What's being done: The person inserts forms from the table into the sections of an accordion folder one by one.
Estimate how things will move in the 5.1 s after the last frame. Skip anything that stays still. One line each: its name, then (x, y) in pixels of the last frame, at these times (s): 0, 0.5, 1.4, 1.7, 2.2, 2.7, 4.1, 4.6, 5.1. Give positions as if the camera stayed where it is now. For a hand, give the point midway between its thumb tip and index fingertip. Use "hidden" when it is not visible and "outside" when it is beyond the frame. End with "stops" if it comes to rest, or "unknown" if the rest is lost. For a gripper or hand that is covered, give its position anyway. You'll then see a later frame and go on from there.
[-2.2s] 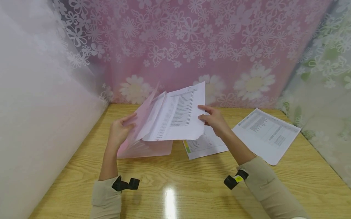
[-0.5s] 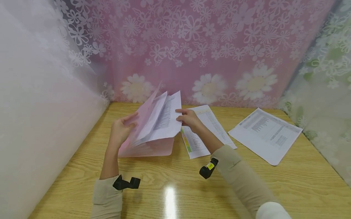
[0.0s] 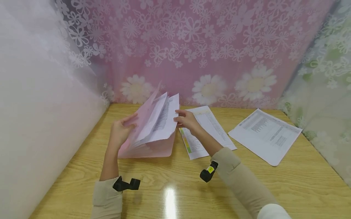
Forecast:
white form with dark text: (165, 119) (163, 119) (157, 123) (157, 123) (157, 122) (157, 122) hidden hidden hidden
right hand: (178, 115) (177, 116) (166, 121) (166, 121) (178, 115) (199, 115) (224, 129) stops

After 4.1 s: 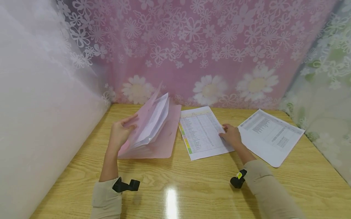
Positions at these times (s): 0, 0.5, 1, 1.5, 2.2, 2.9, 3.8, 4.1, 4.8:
form with yellow and green stripe: (205, 132) (203, 130) (202, 132) (204, 133) (210, 126) (210, 120) (197, 118) (191, 119) (182, 123)
right hand: (225, 129) (224, 129) (224, 130) (225, 133) (233, 130) (235, 124) (221, 122) (215, 123) (205, 125)

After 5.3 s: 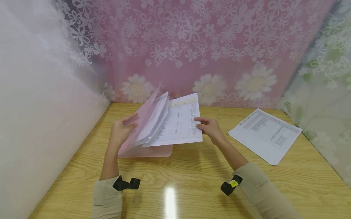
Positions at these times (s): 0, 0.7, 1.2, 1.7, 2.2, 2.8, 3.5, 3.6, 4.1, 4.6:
form with yellow and green stripe: (175, 122) (173, 123) (170, 123) (168, 124) (165, 125) (162, 126) stops
right hand: (199, 122) (191, 122) (184, 123) (178, 124) (174, 126) (169, 127) (166, 128) (166, 128) (167, 128) (179, 125)

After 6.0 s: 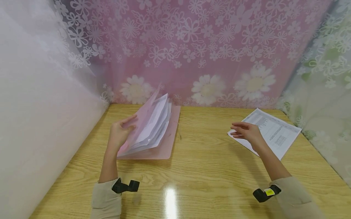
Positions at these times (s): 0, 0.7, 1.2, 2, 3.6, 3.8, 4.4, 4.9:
white form with gray table: (267, 134) (267, 134) (266, 135) (248, 139) (242, 133) (242, 133) (239, 130) (236, 127)
right hand: (236, 125) (265, 135) (281, 146) (267, 151) (263, 140) unknown

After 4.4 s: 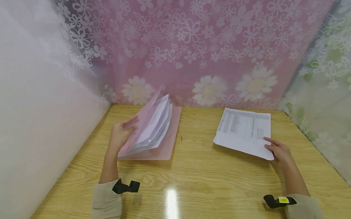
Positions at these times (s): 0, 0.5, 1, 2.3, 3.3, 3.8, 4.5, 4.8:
white form with gray table: (240, 131) (237, 128) (225, 126) (202, 123) (190, 123) (184, 126) (179, 127) (178, 128)

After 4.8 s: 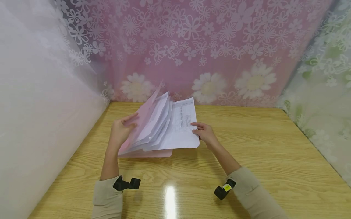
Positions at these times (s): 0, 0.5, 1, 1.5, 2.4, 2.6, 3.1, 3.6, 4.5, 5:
white form with gray table: (177, 125) (175, 125) (173, 126) (171, 126) (170, 127) (168, 127) (166, 129) (165, 130) (165, 130) hidden
left hand: (141, 119) (141, 119) (141, 119) (142, 119) (142, 119) (142, 119) (142, 119) (143, 119) (144, 120) (149, 121)
right hand: (195, 127) (190, 126) (185, 126) (180, 127) (180, 128) (177, 128) (174, 130) (173, 130) (184, 130) (180, 140)

